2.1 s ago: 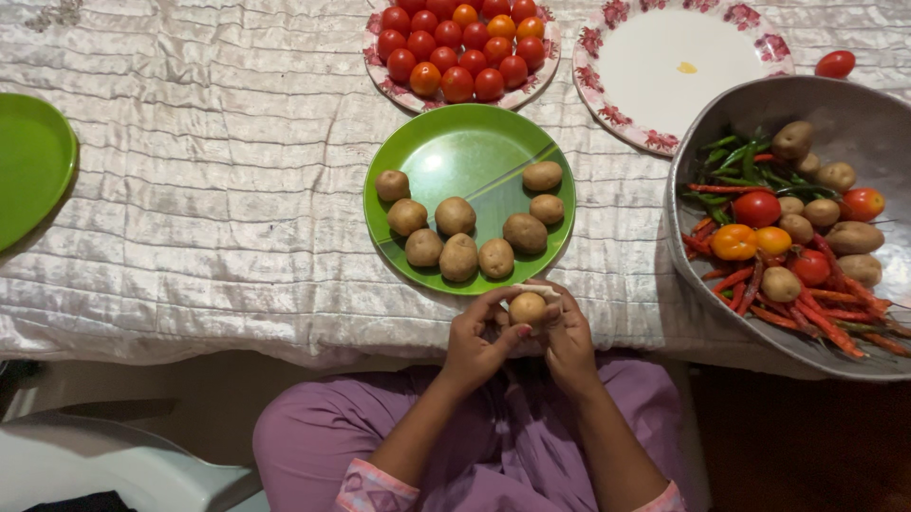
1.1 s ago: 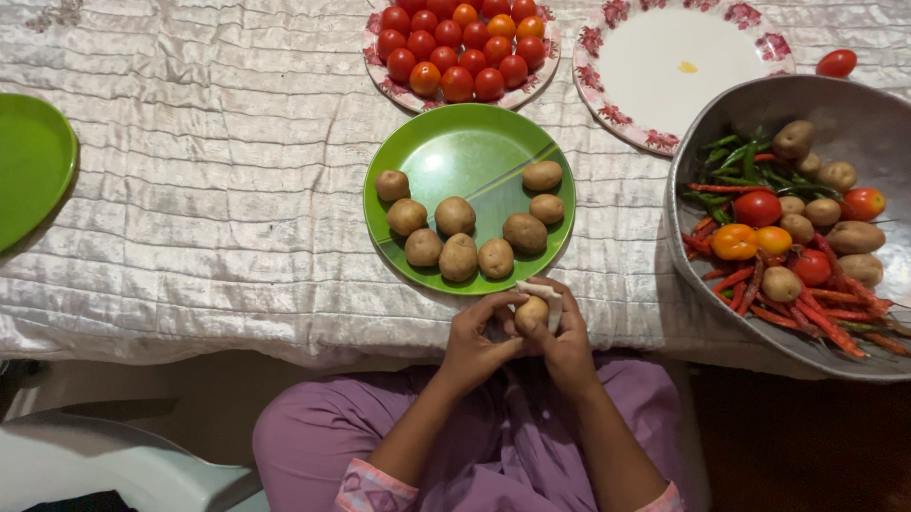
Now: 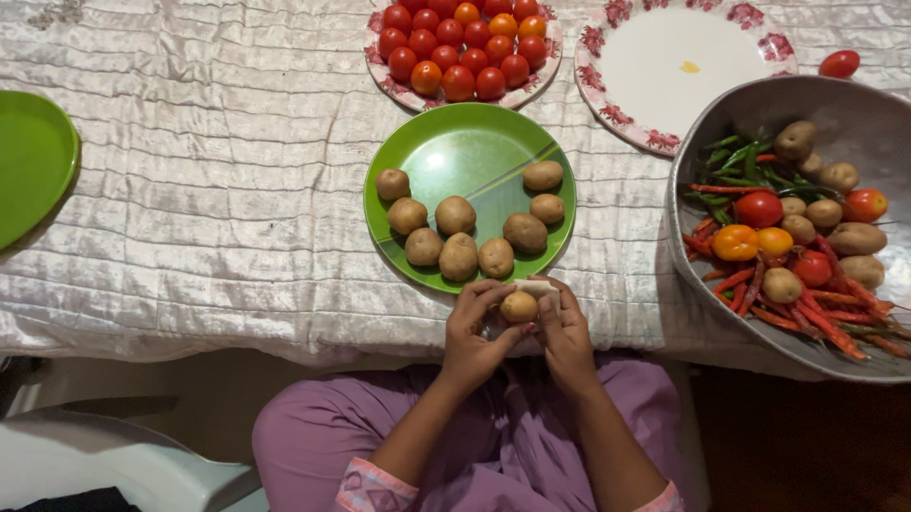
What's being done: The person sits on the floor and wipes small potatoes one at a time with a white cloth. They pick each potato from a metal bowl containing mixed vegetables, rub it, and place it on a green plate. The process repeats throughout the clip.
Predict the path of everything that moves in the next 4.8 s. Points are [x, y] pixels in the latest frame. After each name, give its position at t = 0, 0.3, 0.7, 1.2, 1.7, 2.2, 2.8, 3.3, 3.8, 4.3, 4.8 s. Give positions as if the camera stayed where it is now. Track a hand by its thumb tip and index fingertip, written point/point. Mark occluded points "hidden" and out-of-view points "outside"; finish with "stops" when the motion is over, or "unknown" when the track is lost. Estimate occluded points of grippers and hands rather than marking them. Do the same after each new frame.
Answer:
white cloth: [541, 292] [542, 300] [543, 292] [543, 294] [544, 296] [544, 293] [551, 303] [537, 312] [538, 313] [530, 306] [522, 310]
small round potato: [520, 306] [525, 312] [530, 305] [526, 309] [531, 313] [534, 304] [525, 307] [429, 190] [408, 156] [409, 164] [409, 164]
left hand: [528, 328]/[513, 288] [525, 335]/[517, 292] [523, 326]/[512, 292] [529, 332]/[515, 295] [533, 342]/[514, 307] [523, 332]/[515, 300] [530, 334]/[514, 288] [450, 205]/[415, 179] [424, 166]/[401, 144] [613, 173]/[597, 135] [779, 296]/[797, 287]
right hand: [549, 298]/[533, 279] [519, 320]/[528, 283] [536, 310]/[534, 279] [551, 304]/[532, 283] [557, 299]/[535, 288] [534, 317]/[534, 281] [550, 312]/[533, 300] [536, 306]/[527, 302] [539, 308]/[527, 302] [529, 308]/[520, 298] [519, 307]/[513, 295]

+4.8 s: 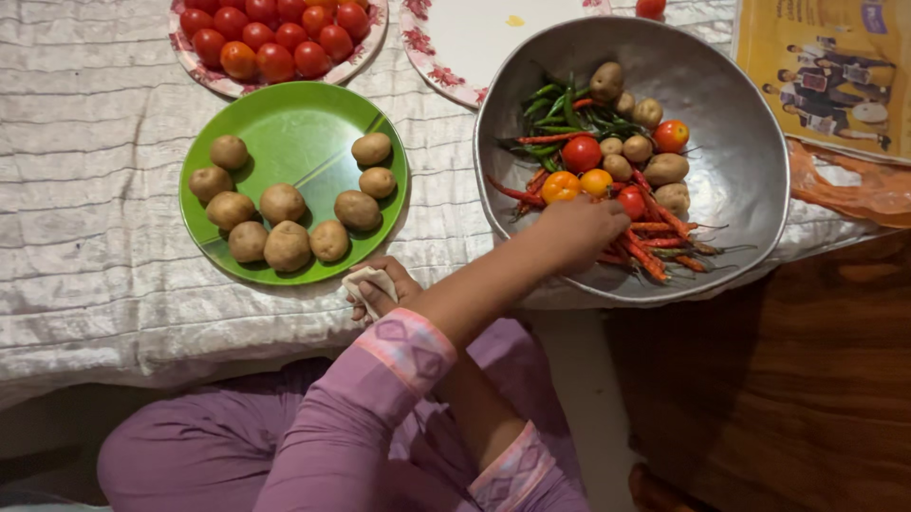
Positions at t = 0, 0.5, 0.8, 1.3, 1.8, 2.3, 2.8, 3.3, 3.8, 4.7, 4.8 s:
white cloth: [369, 289] [369, 289] [359, 282] [359, 277] [362, 278] [377, 292] [371, 283] [356, 275] stops
small round potato: [568, 240] [532, 256] [505, 267] [340, 291] [350, 291] [353, 306] [360, 299] [356, 292] [344, 292] [353, 294] [354, 294]
left hand: [599, 240]/[614, 229] [617, 222]/[637, 193] [497, 296]/[507, 240] [343, 317]/[329, 269] [341, 315]/[329, 279] [344, 330]/[334, 286] [347, 319]/[337, 292] [344, 320]/[331, 291] [343, 316]/[322, 286] stops
right hand: [363, 286]/[358, 274] [358, 284]/[353, 272] [361, 284]/[354, 262] [377, 285]/[354, 254] [351, 298]/[348, 264] [363, 315]/[363, 283] [345, 315]/[351, 272] [349, 299]/[353, 258] [363, 289]/[354, 267] [340, 304]/[344, 268] [347, 298]/[349, 264]

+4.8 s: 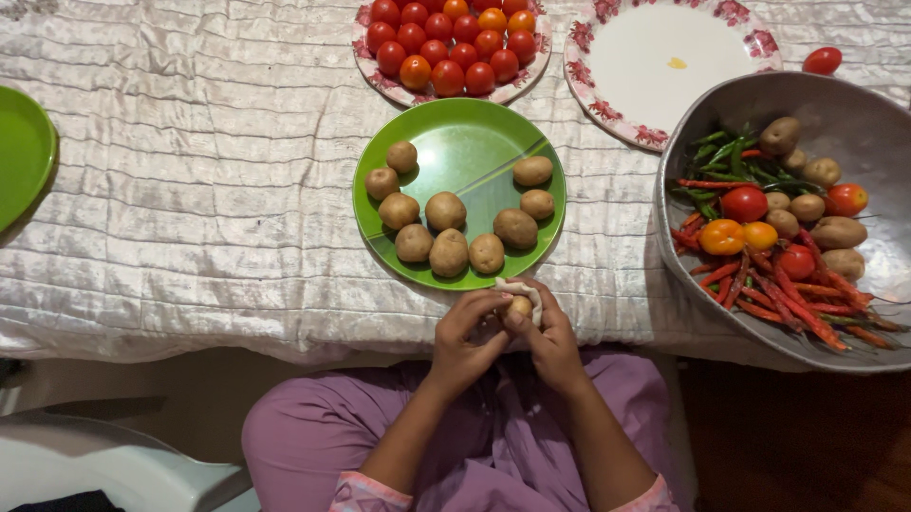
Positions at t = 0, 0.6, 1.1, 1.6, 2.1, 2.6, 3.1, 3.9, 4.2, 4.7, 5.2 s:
right hand: [514, 313]/[511, 281] [528, 302]/[511, 286] [503, 326]/[511, 284] [525, 312]/[512, 284] [521, 309]/[513, 288] [507, 325]/[513, 288] [529, 308]/[512, 288] [535, 303]/[517, 292] [492, 336]/[511, 288] [501, 325]/[513, 282] [518, 314]/[525, 275]

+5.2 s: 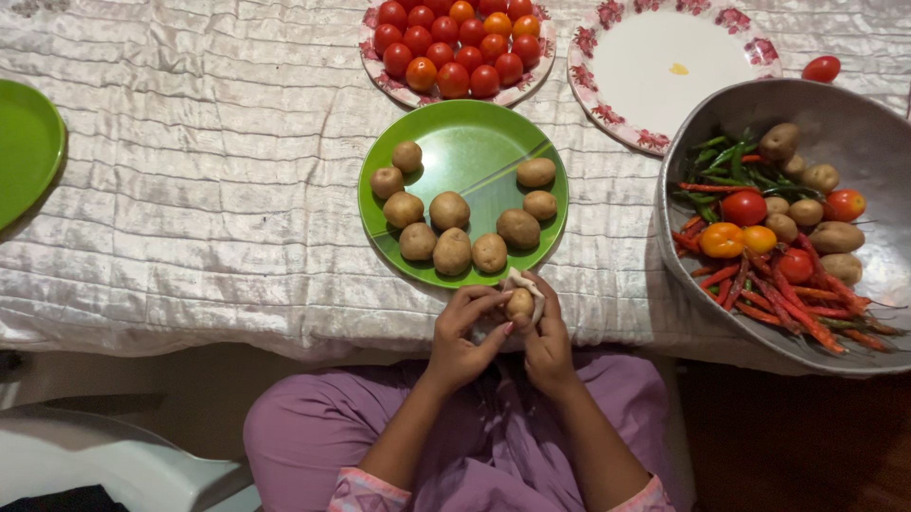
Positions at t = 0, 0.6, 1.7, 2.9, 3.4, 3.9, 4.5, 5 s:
right hand: [520, 313]/[528, 274] [531, 303]/[522, 288] [516, 315]/[510, 283] [495, 331]/[509, 290] [522, 307]/[514, 282] [534, 306]/[519, 287] [490, 336]/[511, 289] [528, 308]/[517, 278]

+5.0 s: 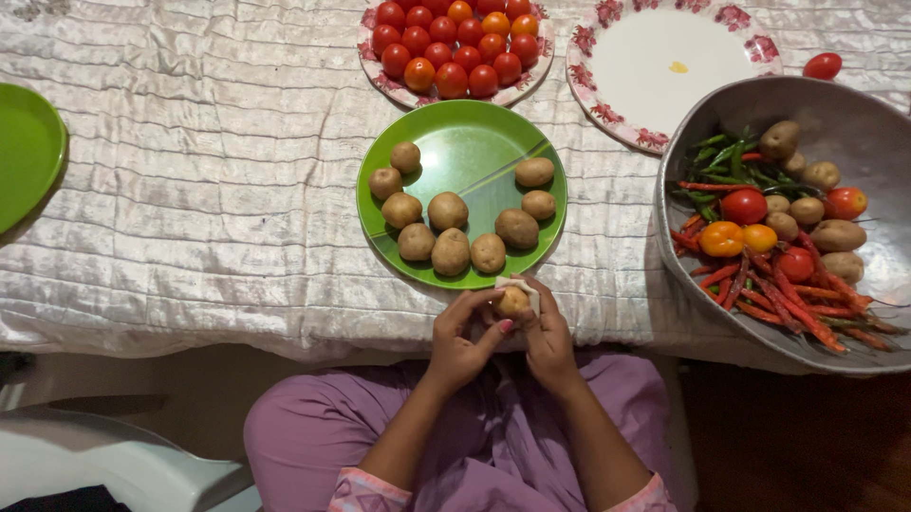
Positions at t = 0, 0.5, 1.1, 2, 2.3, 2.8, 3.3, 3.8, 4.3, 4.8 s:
white cloth: [524, 293] [527, 300] [523, 292] [531, 307] [554, 302] [559, 295] [545, 292] [532, 289] [539, 292] [526, 276]
small round potato: [512, 302] [507, 308] [516, 306] [502, 311] [504, 285] [512, 149] [504, 150] stops
plump pale potato: [841, 267] [841, 267] [841, 267] [841, 267] [841, 267] [841, 267] [841, 267] [814, 269] [785, 270] [753, 271]
left hand: [508, 326]/[501, 292] [515, 329]/[502, 293] [511, 331]/[507, 295] [513, 326]/[490, 296] [529, 299]/[501, 265] [531, 150]/[503, 136] [710, 159]/[709, 125] [838, 273]/[876, 245] [829, 295]/[829, 257] [762, 261]/[774, 217]
right hand: [527, 309]/[516, 279] [528, 303]/[515, 283] [510, 316]/[516, 275] [514, 310]/[523, 300] [546, 290]/[546, 284] [559, 281]/[553, 275] [547, 278]/[540, 272] [544, 287]/[539, 278] [539, 289]/[533, 276] [530, 297]/[531, 273]

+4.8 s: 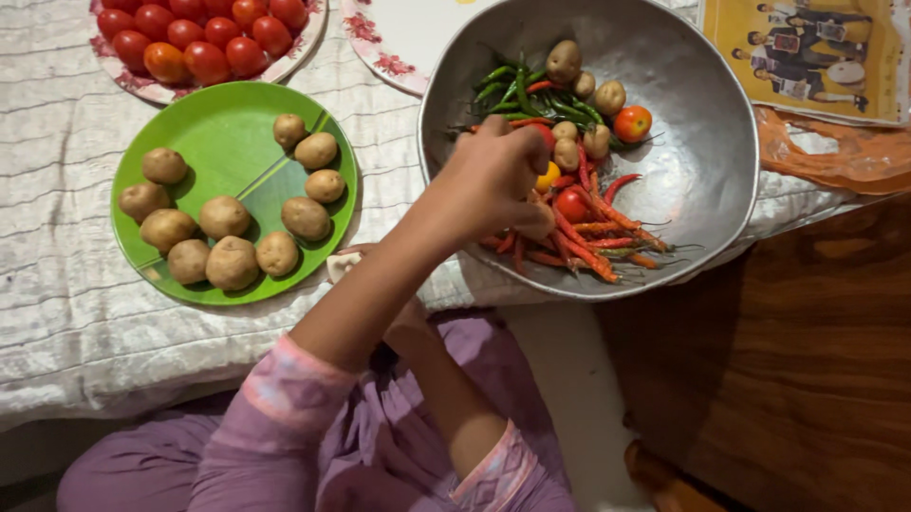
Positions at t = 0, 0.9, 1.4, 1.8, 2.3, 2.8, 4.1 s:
white cloth: [343, 266] [348, 283] [341, 296] [332, 293] [335, 287] [347, 286] [323, 291]
oblong potato: hidden [345, 289] [345, 305] [345, 302] [340, 297] [350, 301] [334, 306]
plump pale potato: [537, 220] [537, 258] stops
left hand: [533, 210]/[535, 162] [327, 343]/[296, 281] [312, 339]/[295, 303] [309, 336]/[297, 301] [310, 334]/[290, 296] [322, 343]/[296, 300] [319, 345]/[289, 295]
right hand: [349, 288]/[350, 261] [318, 308]/[330, 260] [314, 328]/[325, 271] [312, 324]/[321, 271] [342, 292]/[323, 271] [356, 282]/[338, 275] [330, 306]/[318, 275]

